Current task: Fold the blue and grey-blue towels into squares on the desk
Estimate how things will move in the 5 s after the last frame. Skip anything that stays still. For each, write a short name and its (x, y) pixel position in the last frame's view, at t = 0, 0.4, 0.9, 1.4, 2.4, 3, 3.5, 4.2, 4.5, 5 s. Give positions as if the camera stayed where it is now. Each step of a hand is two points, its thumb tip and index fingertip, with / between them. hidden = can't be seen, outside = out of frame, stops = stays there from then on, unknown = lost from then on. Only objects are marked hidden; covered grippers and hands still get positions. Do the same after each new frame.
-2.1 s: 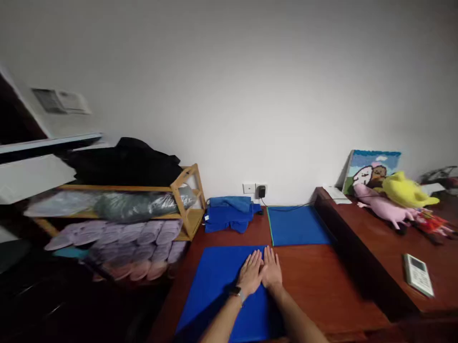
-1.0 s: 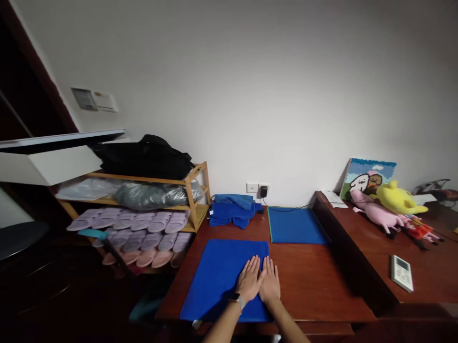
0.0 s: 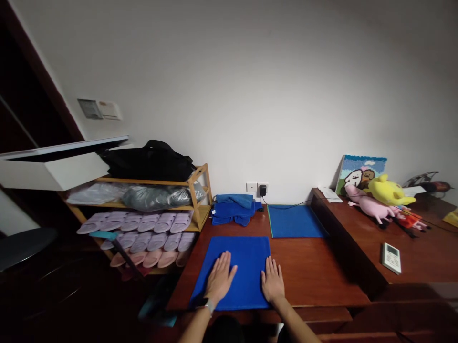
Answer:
left hand: (236, 268)/(232, 252) (250, 278)/(248, 262) (216, 281)/(213, 265) (252, 286)/(253, 267) (210, 283)/(208, 268) (230, 283)/(231, 265) (226, 291)/(223, 272) (203, 291)/(199, 275) (238, 279)/(238, 263) (224, 276)/(220, 261)
right hand: (263, 270)/(267, 258) (263, 271)/(267, 258) (264, 276)/(268, 262) (263, 284)/(266, 269) (264, 280)/(267, 266) (261, 289)/(265, 274) (262, 290)/(265, 274) (260, 279)/(265, 266) stops

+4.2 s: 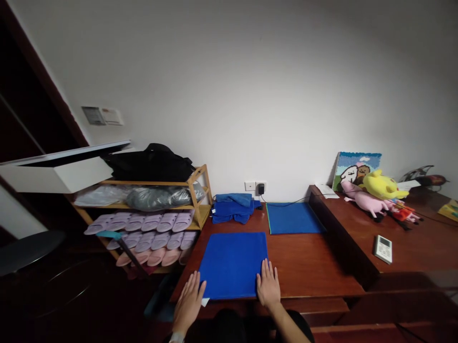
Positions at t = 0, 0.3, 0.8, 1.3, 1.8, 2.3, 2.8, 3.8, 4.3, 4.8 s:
left hand: (203, 286)/(200, 272) (237, 274)/(236, 259) (224, 272)/(220, 258) (217, 274)/(211, 260) (215, 270)/(210, 258) (249, 261)/(246, 250) (214, 266)/(208, 253) (254, 256)/(252, 245) (219, 254)/(214, 244) (219, 256)/(214, 244)
right hand: (258, 274)/(263, 261) (258, 275)/(263, 261) (259, 275)/(263, 262) (259, 262)/(263, 252) (259, 263)/(263, 252) (259, 263)/(263, 252) (259, 259)/(263, 249) (258, 254)/(262, 244) (258, 253)/(263, 243) (257, 241)/(261, 233)

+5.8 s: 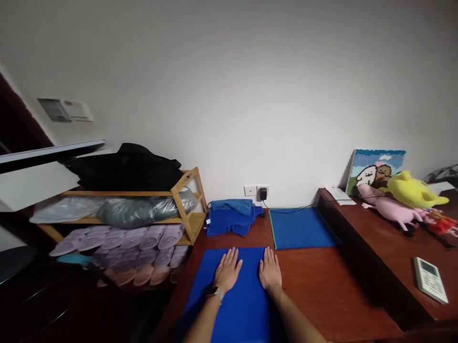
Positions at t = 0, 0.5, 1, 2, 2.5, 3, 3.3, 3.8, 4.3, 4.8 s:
royal blue towel: (233, 295) (230, 291) (230, 290) (228, 284) (228, 284) (228, 284) (226, 288) (253, 326) (305, 232) (309, 259)
green-edged stack of folded grey-blue towels: (302, 228) (302, 228) (302, 228) (307, 230) (314, 247) (346, 311) stops
left hand: (241, 262)/(237, 250) (206, 269)/(203, 259) (197, 284)/(196, 274) unknown
right hand: (262, 261)/(266, 249) (262, 260)/(266, 249) (266, 260)/(266, 249) (298, 255)/(296, 243) (298, 278)/(298, 264) outside/(281, 316) outside (355, 318)/(336, 300) (372, 218)/(362, 212) (365, 285)/(353, 277)

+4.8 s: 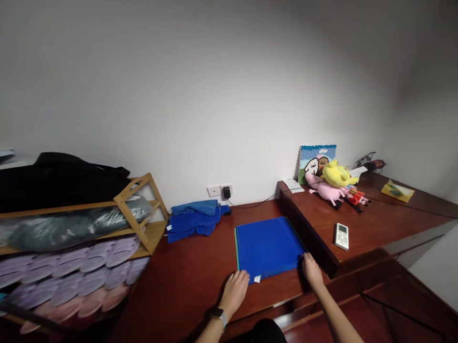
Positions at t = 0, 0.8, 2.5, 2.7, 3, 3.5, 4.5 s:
royal blue towel: (269, 247) (270, 248) (263, 220) stops
long grey-blue towel: (196, 208) (196, 208) (196, 208) (190, 206) (180, 204) (161, 263) outside
left hand: (246, 272)/(250, 272) (186, 281)/(188, 274) (172, 289)/(175, 280) (172, 289)/(175, 281) (171, 290)/(175, 281) (165, 278)/(170, 276) (197, 271)/(192, 276)
right hand: (307, 256)/(300, 252) (258, 272)/(261, 258) (214, 225)/(212, 223) unknown

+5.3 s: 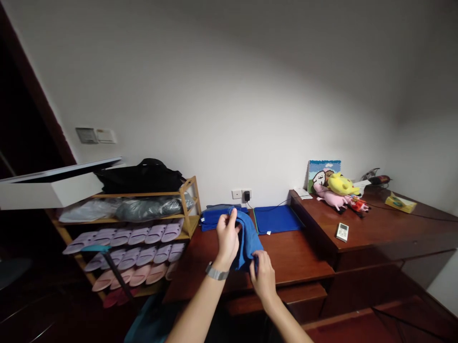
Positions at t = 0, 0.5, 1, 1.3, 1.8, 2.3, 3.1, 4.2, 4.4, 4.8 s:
long grey-blue towel: (247, 240) (254, 238) (248, 253) (264, 295) (250, 284) (262, 299) (242, 284) (245, 252) (242, 262) (244, 262)
left hand: (237, 209)/(232, 221) (244, 211)/(239, 220) (233, 209)/(230, 215) (256, 246)/(252, 248) (255, 251)/(255, 246) (248, 249)/(248, 247) (147, 255)/(145, 256) (179, 271)/(177, 274) (181, 287)/(182, 293) (177, 292)/(181, 293)
right hand: (255, 261)/(252, 254) (244, 265)/(252, 253) (269, 259)/(265, 251) (256, 251)/(254, 247) (258, 261)/(256, 246) (263, 252)/(258, 248) (342, 251)/(344, 253) (311, 251)/(312, 255) (308, 264)/(310, 268) (313, 273)/(312, 275)

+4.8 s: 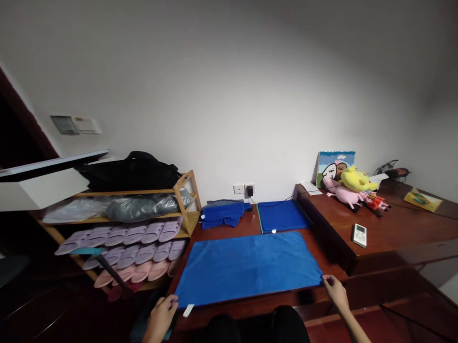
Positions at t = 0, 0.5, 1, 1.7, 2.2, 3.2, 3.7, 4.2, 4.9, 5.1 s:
left hand: (174, 301)/(179, 301) (187, 271)/(191, 267) (200, 255)/(200, 246) stops
right hand: (325, 279)/(323, 281) (294, 253)/(290, 249) (294, 242)/(295, 235) (262, 245)/(264, 236) (294, 238)/(298, 232) (243, 250)/(245, 241) (297, 239)/(300, 233) (283, 236)/(285, 229) (290, 239)/(294, 233) (296, 238)/(300, 232)

